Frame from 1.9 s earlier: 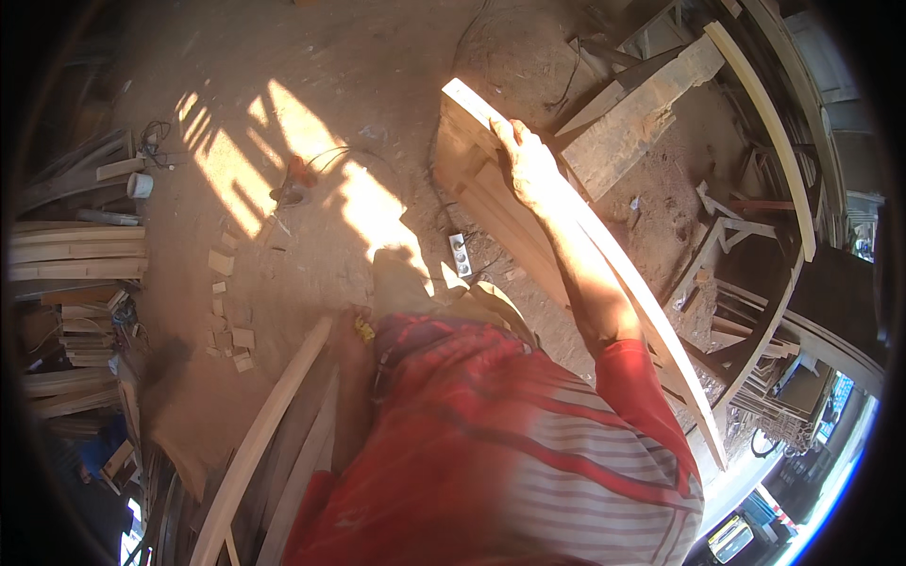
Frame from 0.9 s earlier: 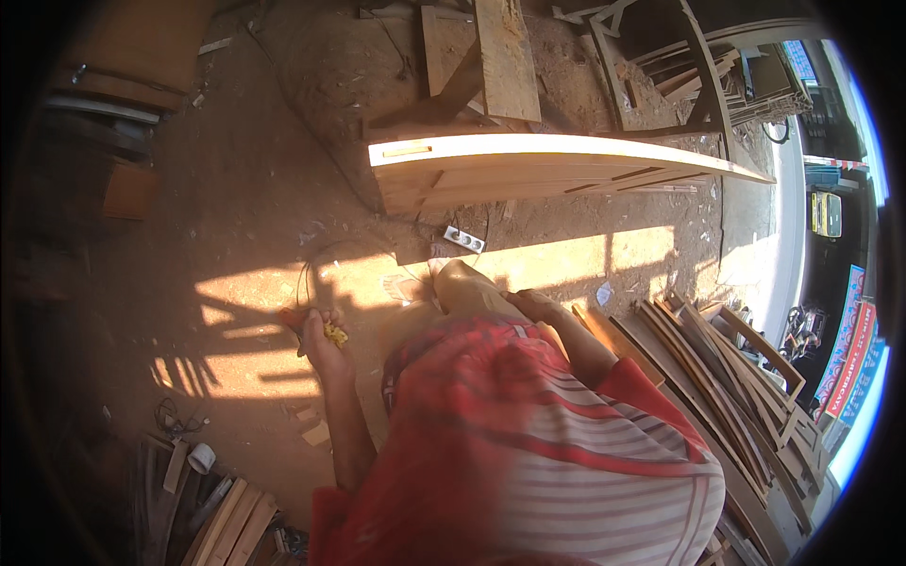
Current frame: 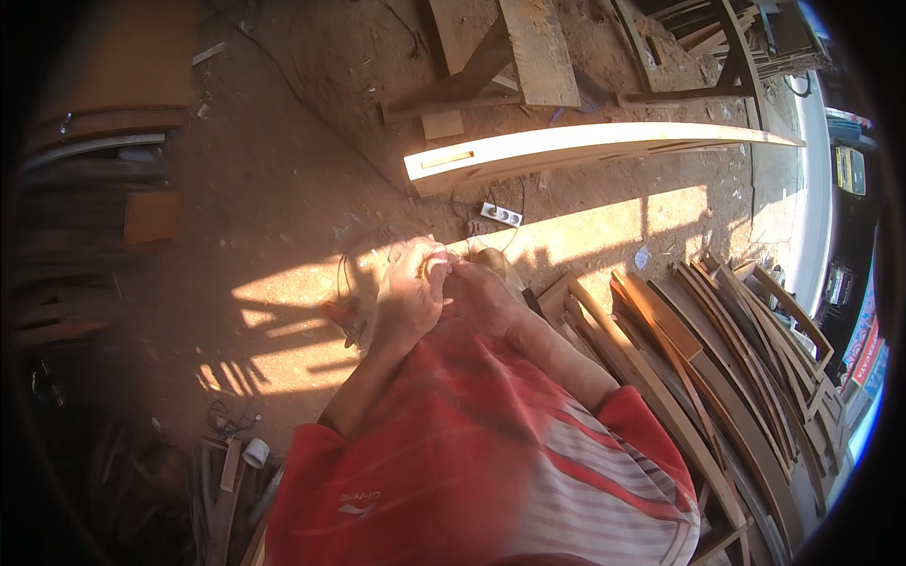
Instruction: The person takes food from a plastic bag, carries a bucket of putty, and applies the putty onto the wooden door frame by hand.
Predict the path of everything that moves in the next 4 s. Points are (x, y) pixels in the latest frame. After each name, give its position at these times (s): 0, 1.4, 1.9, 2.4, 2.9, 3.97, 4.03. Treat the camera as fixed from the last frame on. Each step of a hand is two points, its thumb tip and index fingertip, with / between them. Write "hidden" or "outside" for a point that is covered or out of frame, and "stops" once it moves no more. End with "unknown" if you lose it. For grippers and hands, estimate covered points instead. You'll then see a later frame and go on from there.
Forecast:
handful of yellow snack food: (429, 265) hidden (448, 262) (346, 173) (244, 68) hidden hidden
left hand: (431, 251)/(440, 259) (464, 298)/(452, 298) (314, 238)/(332, 254) (258, 202)/(263, 210) (190, 185)/(199, 191) (230, 91)/(233, 101) (231, 101)/(234, 109)
right hand: (452, 256)/(425, 269) (408, 266)/(399, 265) (459, 234)/(427, 237) (356, 149)/(338, 154) (258, 42)/(236, 54) unknown

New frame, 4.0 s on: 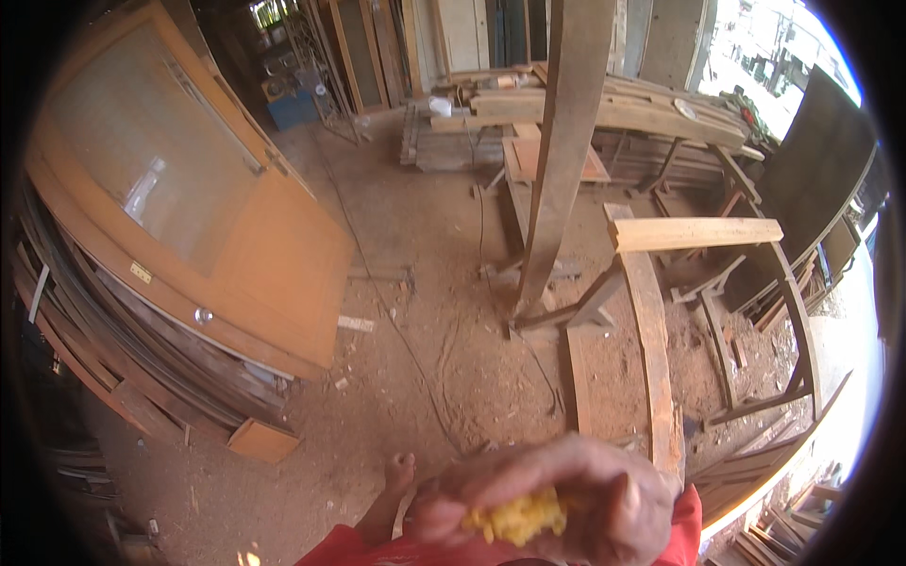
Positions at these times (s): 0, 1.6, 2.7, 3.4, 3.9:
left hand: (406, 462)/(405, 466) (599, 562)/(609, 539) (782, 505)/(788, 492) (821, 414)/(825, 396) (838, 371)/(840, 357)
right hand: (636, 476)/(452, 460) outside outside (764, 528)/(758, 532) (806, 465)/(802, 469)

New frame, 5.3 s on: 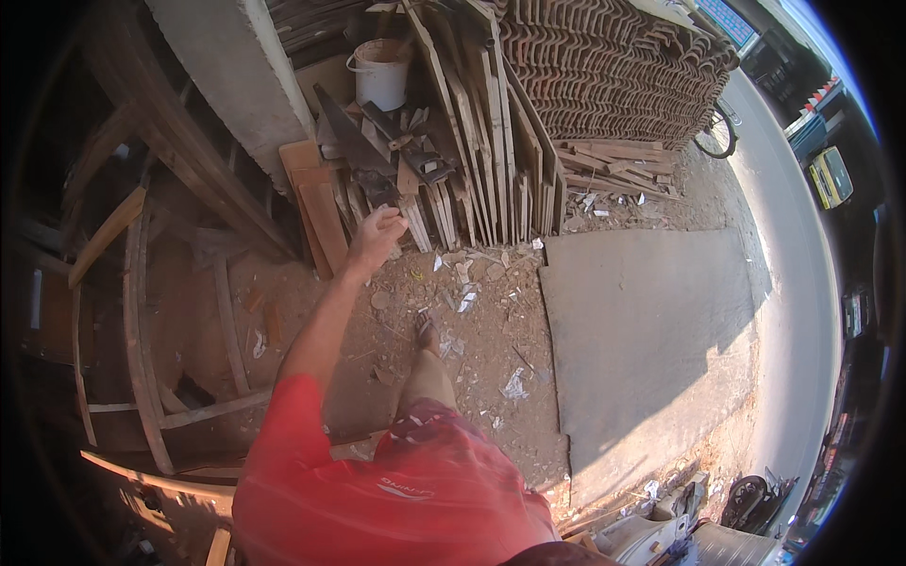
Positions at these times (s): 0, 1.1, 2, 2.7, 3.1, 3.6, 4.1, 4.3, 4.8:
white plastic putty bucket with tools inside: (379, 74) (331, 52) (429, 468) (360, 564) outside outside outside outside (166, 563)
left hand: (401, 222)/(392, 213) (320, 69)/(324, 70) (425, 508)/(397, 483) outside outside outside outside outside outside
right hand: (533, 486)/(530, 487) (536, 398)/(537, 402) (550, 349)/(546, 345) (474, 465)/(476, 459) (463, 475)/(461, 465) (295, 480)/(298, 477) (235, 502)/(240, 499) (216, 504)/(221, 504) (144, 495)/(147, 491)

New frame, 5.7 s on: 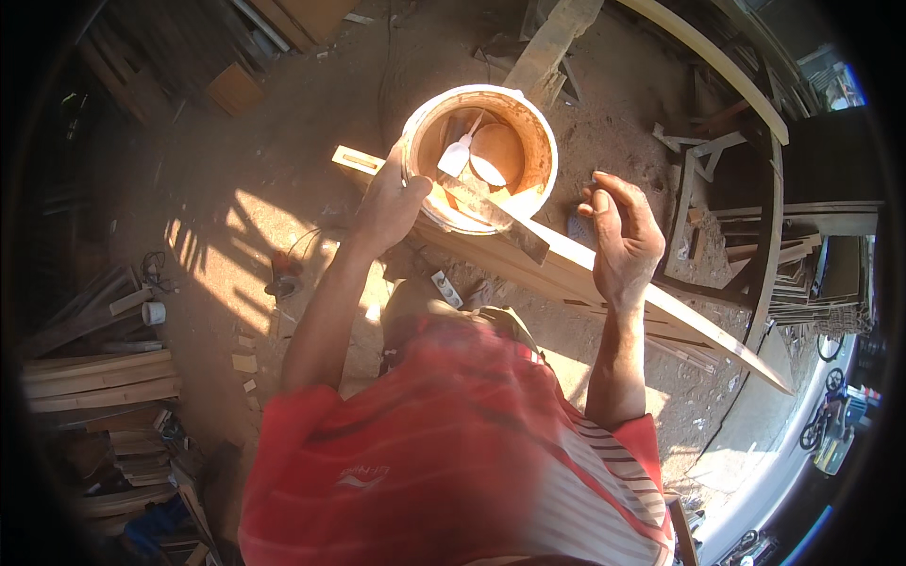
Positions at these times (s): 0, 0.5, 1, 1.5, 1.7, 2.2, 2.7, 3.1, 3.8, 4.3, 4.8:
white plastic putty bucket with tools inside: (478, 158) (520, 136) (538, 151) (537, 132) (517, 126) (504, 129) stops
left hand: (419, 179)/(419, 145) (476, 139)/(474, 137) (510, 126)/(511, 107) (504, 109)/(501, 99) (479, 107)/(475, 92) (362, 186)/(360, 153) (367, 188)/(367, 156) (375, 192)/(371, 158) (388, 195)/(384, 166) stops
right hand: (594, 197)/(594, 178) (518, 132)/(521, 113) (512, 137)/(507, 129) (549, 140)/(553, 143) (540, 161)/(541, 156) (511, 136)/(508, 130) (502, 138)/(501, 132) (524, 137)/(524, 130) (392, 176)/(397, 179) (389, 184)/(389, 184) (383, 180)/(387, 179)

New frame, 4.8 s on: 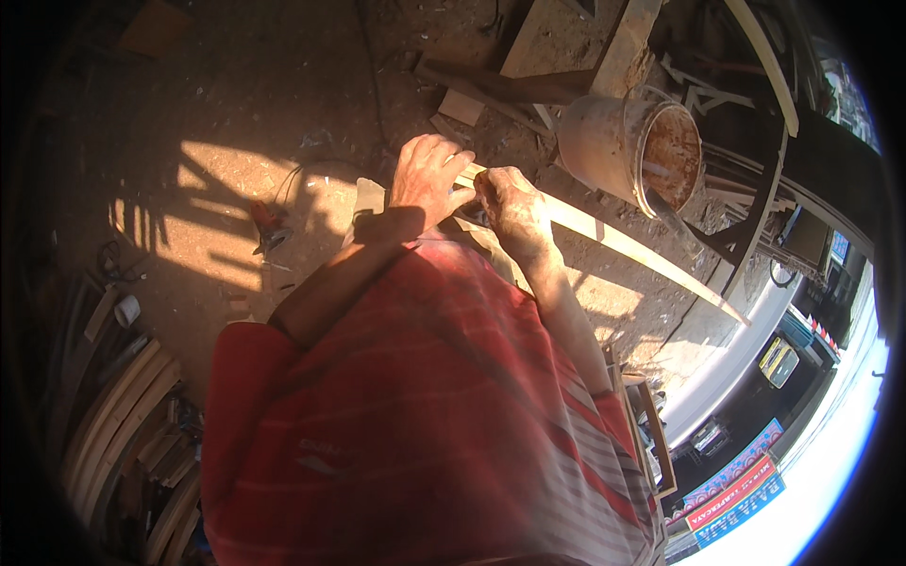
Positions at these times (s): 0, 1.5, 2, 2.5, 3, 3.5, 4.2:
dab of tan wood putty: (474, 180) (477, 175) (480, 178) (480, 178) (480, 178) (485, 177) (492, 176)
left hand: (468, 190)/(472, 155) (471, 184)/(468, 157) (473, 183)/(472, 157) (466, 167)/(465, 156) (463, 164)/(464, 150) (463, 143)/(460, 129) (466, 182)/(464, 149)
right hand: (482, 188)/(485, 185) (490, 210)/(488, 170) (528, 197)/(530, 166) (631, 144)/(636, 129) (617, 135)/(624, 121) (623, 118)/(633, 107) (502, 180)/(506, 172)

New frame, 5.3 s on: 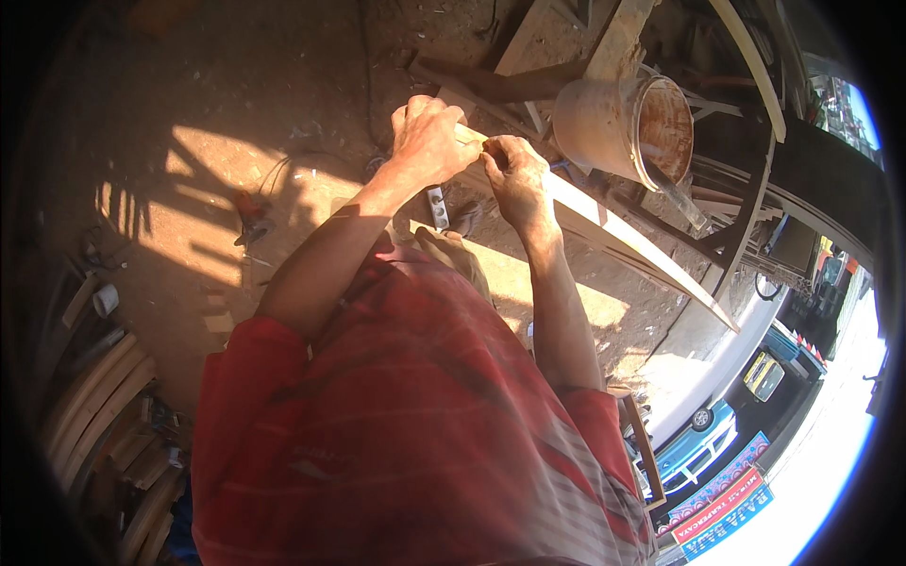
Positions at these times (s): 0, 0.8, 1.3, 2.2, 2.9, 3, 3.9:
dab of tan wood putty: (483, 146) (479, 146) (481, 146) (471, 141) (470, 146) (464, 144) (487, 149)
left hand: (470, 146)/(456, 123) (459, 134)/(456, 119) (451, 148)/(457, 119) (455, 148)/(456, 122) (455, 142)/(451, 126) (449, 136)/(443, 127) (464, 131)/(453, 124)
right hand: (487, 157)/(492, 144) (484, 158)/(487, 148) (480, 166)/(489, 146) (471, 183)/(473, 142) (468, 188)/(484, 144) (461, 186)/(479, 142) (477, 192)/(495, 154)

